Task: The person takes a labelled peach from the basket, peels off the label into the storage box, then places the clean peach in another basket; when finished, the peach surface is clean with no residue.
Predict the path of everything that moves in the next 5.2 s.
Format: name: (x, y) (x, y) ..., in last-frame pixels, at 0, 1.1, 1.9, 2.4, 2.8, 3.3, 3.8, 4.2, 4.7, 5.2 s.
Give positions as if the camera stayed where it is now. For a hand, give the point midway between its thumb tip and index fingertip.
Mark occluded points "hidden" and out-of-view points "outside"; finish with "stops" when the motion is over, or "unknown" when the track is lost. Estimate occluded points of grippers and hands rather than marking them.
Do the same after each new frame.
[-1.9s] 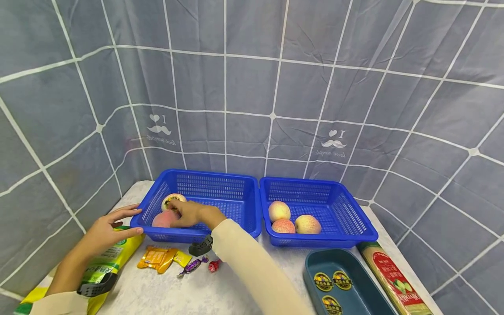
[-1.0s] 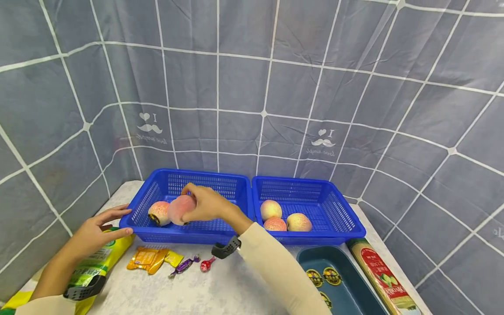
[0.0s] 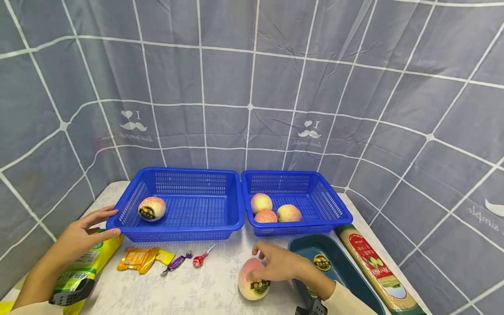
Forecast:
pink and yellow peach: (254, 279) (249, 270) (251, 270) (252, 269) (252, 269) (251, 269) (249, 270) (250, 272) (282, 231) (284, 185)
black and gold round label: (259, 285) (247, 265) (248, 264) (327, 275) (330, 282) stops
left hand: (114, 221) (241, 268) (246, 271) (245, 270) (245, 269) (245, 269) (246, 270) (247, 270) (272, 224) (279, 180)
right hand: (249, 270) (249, 261) (252, 258) (324, 268) (332, 273) (333, 272) (330, 219) (336, 212) (339, 214) (339, 215)

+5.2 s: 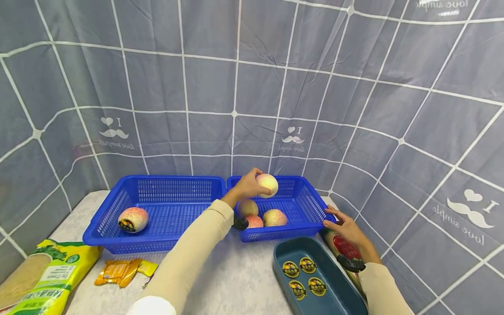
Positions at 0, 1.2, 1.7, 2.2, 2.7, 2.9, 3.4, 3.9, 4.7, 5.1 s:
pink and yellow peach: (266, 186) (290, 209) stops
pale yellow peach with red blush: (133, 220) (133, 220) (133, 220) (133, 220) (133, 220) (133, 220) (134, 219) (141, 221) (230, 258) (241, 277)
black and gold round label: (127, 225) (127, 225) (127, 225) (127, 225) (127, 225) (127, 225) (129, 223) (138, 226) (230, 262) (240, 278)
left hand: (265, 184) (262, 195) (183, 200) (102, 228) stops
right hand: (323, 218) (324, 218) (320, 208) (249, 189) (187, 187) (164, 195) (128, 222) (134, 223) (223, 259) (238, 274)

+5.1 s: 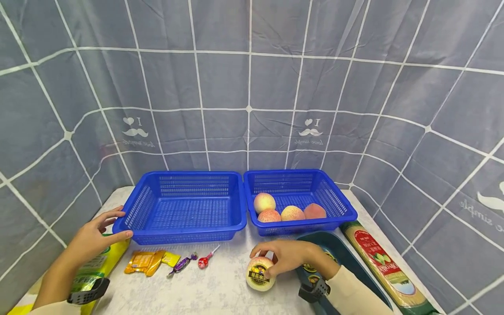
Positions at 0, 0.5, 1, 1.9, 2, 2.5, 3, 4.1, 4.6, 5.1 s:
pale yellow peach with red blush: (261, 273) (261, 267) (260, 267) (259, 265) (259, 265) (257, 265) (258, 264) (260, 265) (285, 193) (290, 192)
black and gold round label: (259, 274) (260, 261) (260, 262) (322, 264) (335, 283) (330, 305) hidden (331, 305) stops
left hand: (125, 223) (177, 229) (256, 270) (255, 268) (255, 268) (253, 267) (254, 267) (258, 269) (282, 197) (288, 192)
right hand: (257, 269) (263, 259) (264, 259) (321, 260) (333, 275) (330, 300) unknown

